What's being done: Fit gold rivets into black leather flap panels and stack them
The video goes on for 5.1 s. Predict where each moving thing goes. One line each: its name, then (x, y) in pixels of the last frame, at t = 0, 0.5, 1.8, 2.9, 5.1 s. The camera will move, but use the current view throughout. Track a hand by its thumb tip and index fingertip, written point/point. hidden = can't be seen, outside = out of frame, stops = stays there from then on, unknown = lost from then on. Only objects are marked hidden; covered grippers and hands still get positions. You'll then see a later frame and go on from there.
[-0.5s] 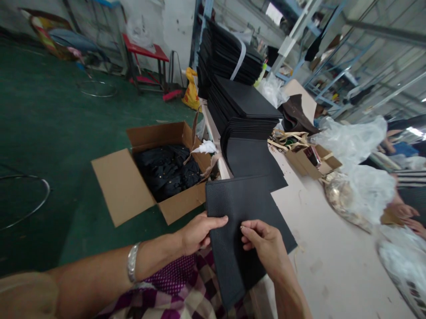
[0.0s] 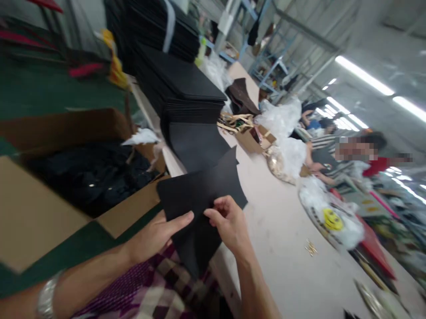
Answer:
black leather flap panel: (202, 206) (260, 251) (259, 256) (255, 254) hidden
left hand: (202, 217)/(206, 216) (237, 274)/(263, 264) (252, 291)/(249, 275) (250, 293)/(244, 278) (267, 297)/(285, 267)
right hand: (208, 209)/(216, 205) (291, 257)/(286, 257) (307, 235)/(310, 243) (254, 259)/(253, 263) outside

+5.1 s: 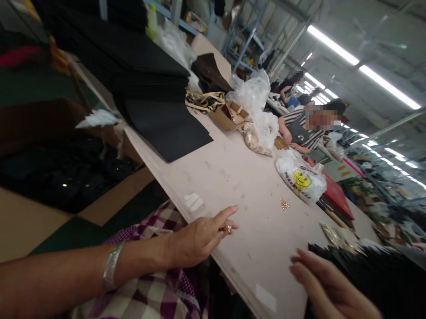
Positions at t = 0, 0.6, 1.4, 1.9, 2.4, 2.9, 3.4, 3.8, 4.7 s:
black leather flap panel: (166, 128) (166, 128) (166, 128) (167, 173) (173, 179) (180, 184) (235, 209) (233, 214) hidden
handful of gold rivets: (228, 229) (184, 197) (141, 164) hidden hidden hidden hidden hidden hidden
left hand: (226, 233)/(240, 209) (195, 212)/(204, 182) (151, 164)/(156, 159) (142, 163)/(149, 168) unknown
right hand: (293, 263)/(298, 249) (200, 208)/(203, 202) (180, 148)/(180, 148) (169, 187)/(166, 194) (163, 173)/(167, 176) (173, 173)/(183, 172) unknown

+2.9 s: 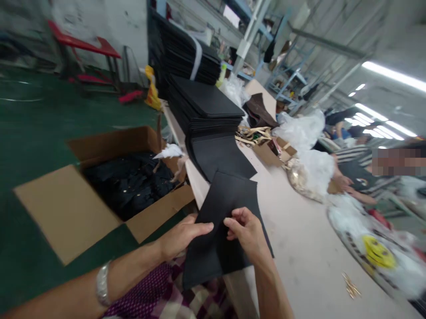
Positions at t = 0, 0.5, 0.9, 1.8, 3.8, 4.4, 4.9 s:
black leather flap panel: (225, 226) (287, 279) (283, 284) hidden outside hidden hidden
left hand: (214, 225)/(218, 225) (260, 295)/(293, 295) outside/(280, 306) unknown

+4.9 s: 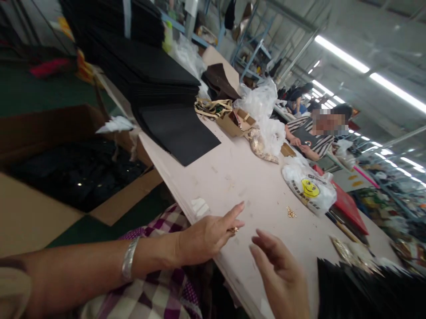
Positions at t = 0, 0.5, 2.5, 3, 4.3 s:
black leather flap panel: (178, 131) (178, 131) (234, 216) (228, 221) (233, 222)
handful of gold rivets: (234, 230) (181, 196) hidden hidden hidden
left hand: (234, 234)/(243, 205) (186, 200)/(195, 186) (215, 239)/(238, 224) (223, 241)/(234, 230) (226, 251)/(221, 237)
right hand: (260, 250)/(261, 237) (206, 183)/(206, 182) unknown

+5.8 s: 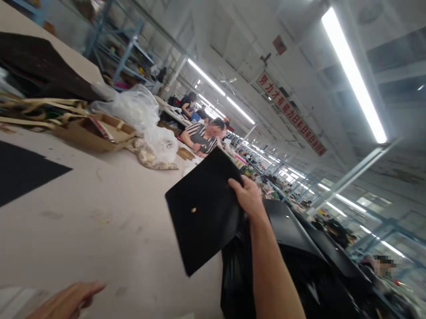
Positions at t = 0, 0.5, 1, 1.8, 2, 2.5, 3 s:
black leather flap panel: (23, 170) (23, 170) (23, 170) (23, 170) (23, 170) (23, 170) outside

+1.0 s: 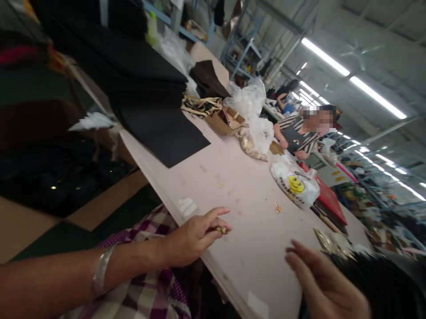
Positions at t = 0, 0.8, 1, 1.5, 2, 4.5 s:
black leather flap panel: (165, 133) (165, 133) (165, 133) (165, 133) (169, 194) (231, 225)
left hand: (223, 232)/(232, 211) (195, 211)/(203, 185) (187, 199)/(197, 178) (141, 164)/(144, 162) (142, 177)/(147, 187) (219, 245)/(234, 237)
right hand: (293, 262)/(297, 245) (200, 205)/(203, 204) (192, 195)/(195, 193) (176, 146)/(173, 144) (162, 199)/(161, 201) (277, 205)/(281, 208)

